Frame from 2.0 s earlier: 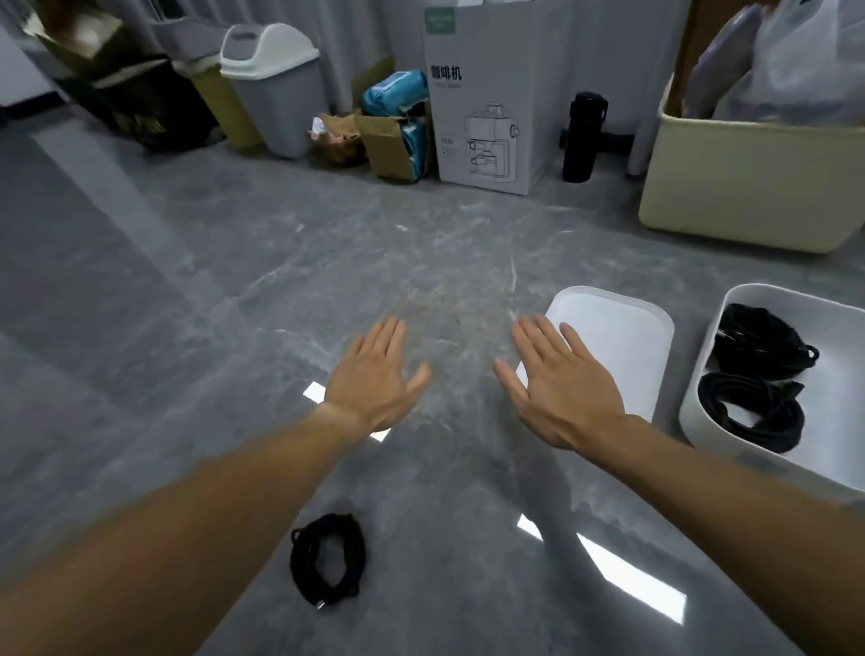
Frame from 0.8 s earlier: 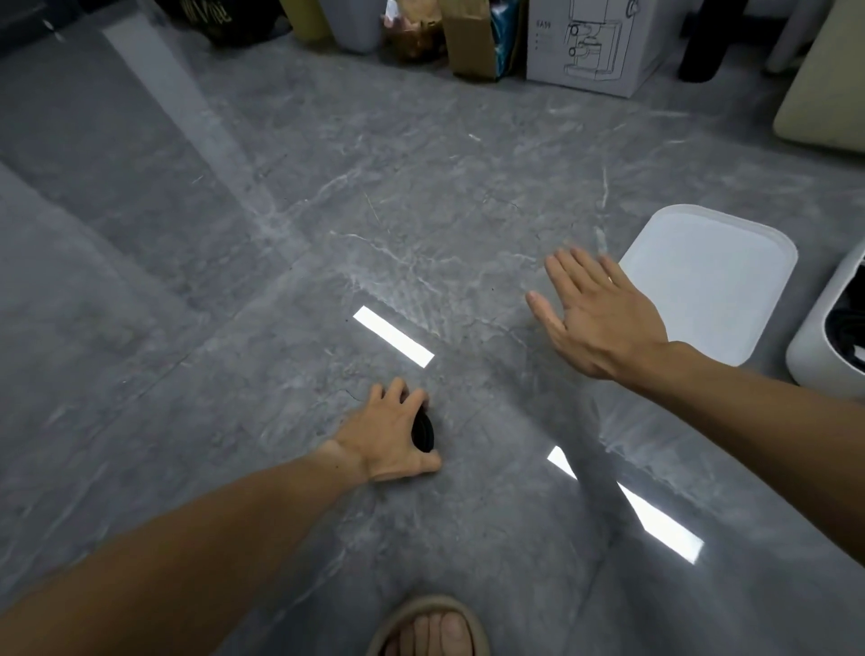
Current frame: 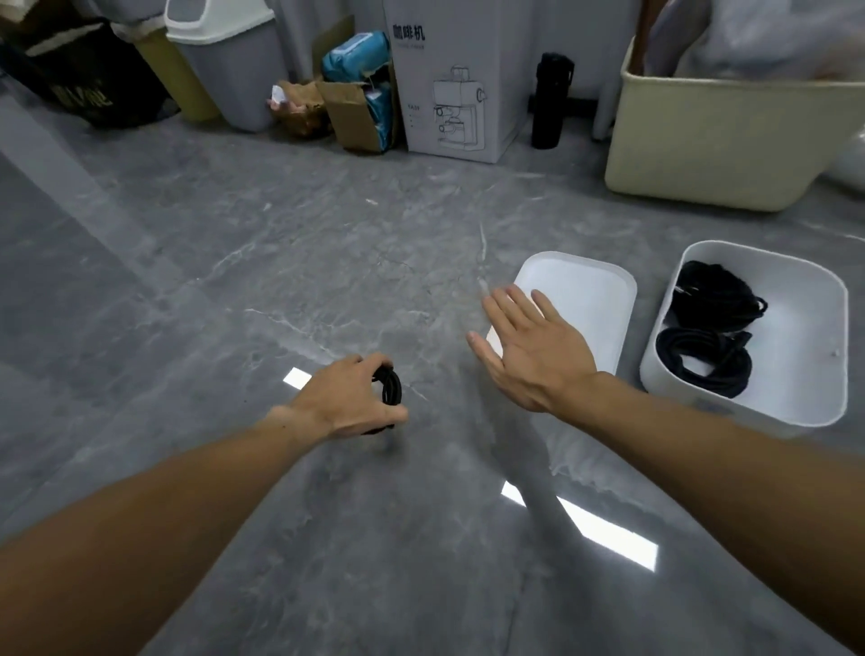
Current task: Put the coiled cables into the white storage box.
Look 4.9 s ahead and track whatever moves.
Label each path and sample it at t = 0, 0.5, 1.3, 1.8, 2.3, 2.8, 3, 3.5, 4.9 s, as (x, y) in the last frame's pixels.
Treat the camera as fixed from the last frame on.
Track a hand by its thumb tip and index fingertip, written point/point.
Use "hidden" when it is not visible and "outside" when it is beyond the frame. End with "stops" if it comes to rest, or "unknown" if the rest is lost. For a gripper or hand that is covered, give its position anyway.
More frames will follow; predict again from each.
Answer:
coiled black cable: (377, 396) (542, 310) (747, 324) (723, 352) (719, 352) (720, 357) (720, 357) (723, 357) (734, 356)
left hand: (408, 410)/(392, 368) (559, 335)/(552, 285) (765, 356)/(770, 295) (756, 360)/(722, 327) (759, 356)/(728, 317) (722, 361)/(698, 337) (721, 368)/(702, 330) (714, 380)/(716, 308) (739, 364)/(726, 313)
right hand: (475, 335)/(488, 290) (635, 301)/(652, 265) (819, 337)/(847, 299) (783, 350)/(809, 314) (777, 351)/(802, 315) (751, 359)/(766, 325) (730, 371)/(742, 332) (741, 380)/(746, 365) (770, 379)/(765, 360)

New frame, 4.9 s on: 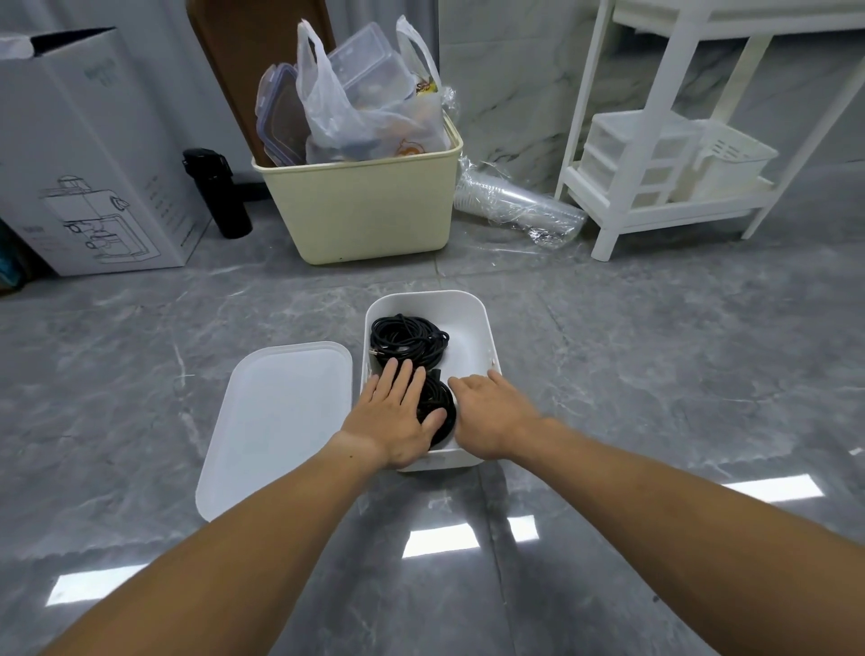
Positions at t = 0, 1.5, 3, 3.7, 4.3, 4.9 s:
coiled black cable: (423, 407) (405, 510) stops
coiled black cable: (408, 341) (408, 341) (392, 411) (404, 408) stops
white storage box: (431, 380) (434, 452) (432, 460) stops
left hand: (438, 405)/(417, 360) (429, 513)/(395, 453) (385, 422)/(390, 399) (401, 426)/(403, 400) (408, 402)/(390, 402) (419, 400)/(395, 404)
right hand: (459, 412)/(455, 392) (465, 513)/(462, 489) (420, 423)/(407, 411) (457, 400)/(435, 363) (459, 411)/(441, 372) (453, 420)/(432, 392)

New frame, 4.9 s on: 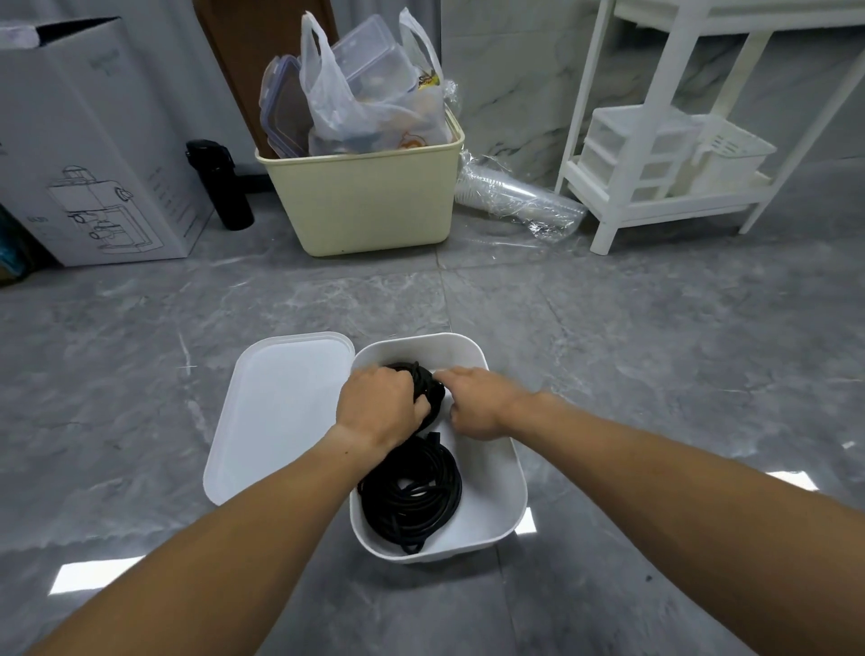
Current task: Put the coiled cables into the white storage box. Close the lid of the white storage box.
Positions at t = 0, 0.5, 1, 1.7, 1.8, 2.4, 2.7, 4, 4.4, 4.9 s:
coiled black cable: (409, 394) (400, 393) (402, 394) (399, 392) (399, 392) (388, 396) stops
white box lid: (283, 417) (283, 417) (283, 417) (283, 417) (283, 417) (283, 417) (283, 417) (278, 420) (246, 431) (248, 436)
left hand: (421, 388)/(397, 392) (408, 395)/(392, 394) (412, 393)/(388, 356) (410, 391)/(399, 352) (414, 392)/(397, 352) (412, 429)/(390, 384) (404, 429)/(385, 382) (214, 473)/(214, 438) (179, 495)/(170, 462) (177, 443)/(166, 447)
right hand: (454, 408)/(434, 381) (445, 412)/(425, 379) (441, 399)/(427, 379) (439, 403)/(432, 383) (438, 400)/(432, 379) (418, 390)/(417, 371) (407, 396)/(403, 363) (277, 449)/(310, 410) (267, 438)/(300, 422) (279, 413)/(295, 415)

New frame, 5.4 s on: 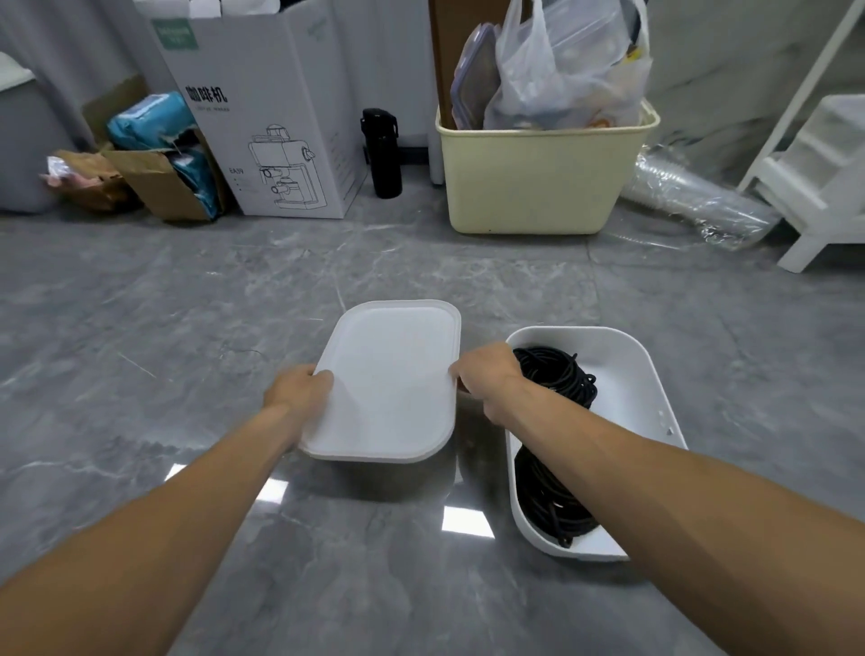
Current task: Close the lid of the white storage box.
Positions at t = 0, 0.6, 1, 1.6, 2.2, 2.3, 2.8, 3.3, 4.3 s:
white box lid: (387, 380) (451, 281) (476, 236) (513, 312) (571, 368) (584, 383) (601, 431) (595, 444) (584, 445)
left hand: (326, 377)/(332, 392) (370, 282)/(381, 295) (385, 267)/(401, 260) (436, 319)/(454, 312) (504, 349)/(517, 341) (515, 359)/(526, 358) (533, 406)/(544, 404) (530, 401)/(539, 404) (545, 364)/(525, 324)
right hand: (459, 376)/(460, 375) (541, 300)/(541, 298) (583, 256)/(585, 250) (600, 284)/(592, 262) (641, 343)/(630, 344) (647, 346)/(631, 354) (670, 369)/(639, 385) (668, 384)/(638, 402) (607, 359)/(619, 326)

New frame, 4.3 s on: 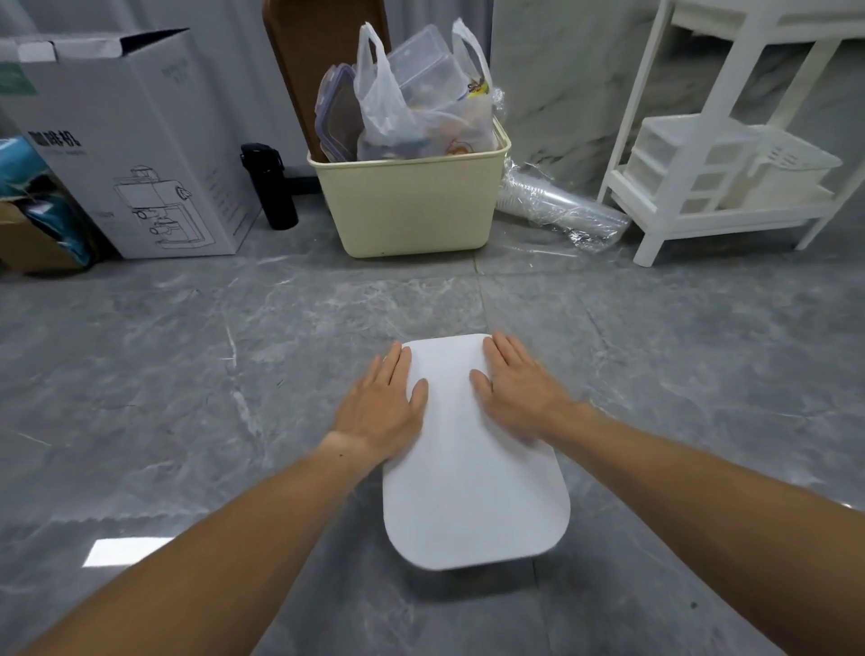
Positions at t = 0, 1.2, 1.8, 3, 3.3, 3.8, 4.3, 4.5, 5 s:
white box lid: (469, 450) (469, 450) (470, 456) (461, 443) (463, 412) (465, 370) (448, 310) (451, 316) (464, 385)
left hand: (419, 380)/(402, 344) (437, 363)/(429, 352) (436, 383)/(422, 372) (383, 434)/(388, 399) (382, 395)/(398, 393) (378, 363)/(392, 367) (363, 328)/(375, 318) (359, 323)/(369, 322) (379, 373)/(385, 377)
right hand: (475, 368)/(487, 335) (467, 362)/(470, 347) (471, 377)/(483, 347) (536, 428)/(507, 420) (527, 390)/(526, 400) (529, 347)/(533, 348) (532, 311)/(526, 296) (535, 313)/(526, 303) (533, 361)/(530, 365)

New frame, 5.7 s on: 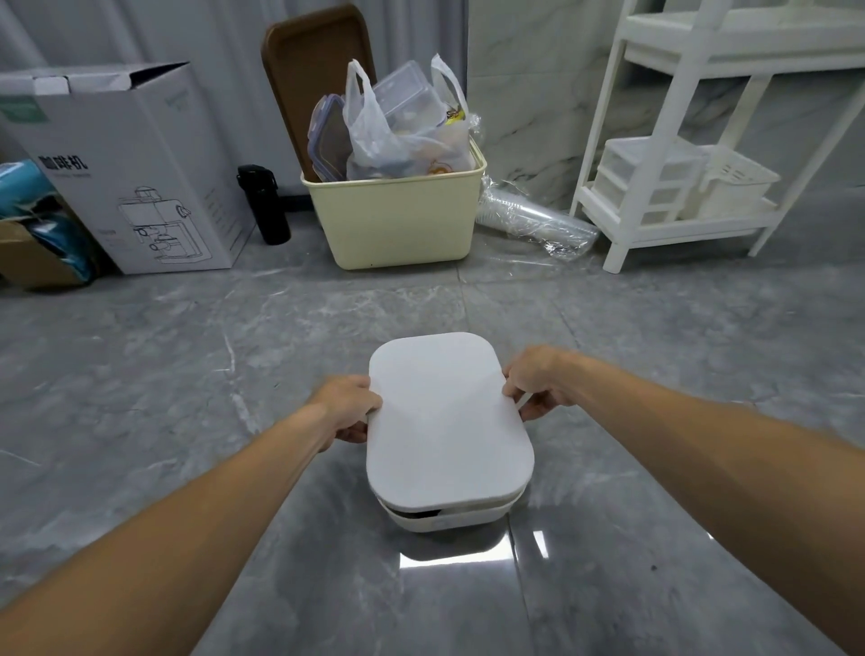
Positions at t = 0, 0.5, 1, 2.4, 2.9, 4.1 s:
left hand: (372, 408)/(391, 395) (370, 416)/(383, 400) (411, 371)/(402, 348) (423, 404)/(403, 365) (440, 436)/(421, 389) (439, 464)/(420, 410)
right hand: (513, 397)/(501, 399) (513, 403)/(502, 403) (458, 359)/(458, 333) (450, 400)/(464, 360) (453, 434)/(467, 386) (446, 458)/(456, 404)

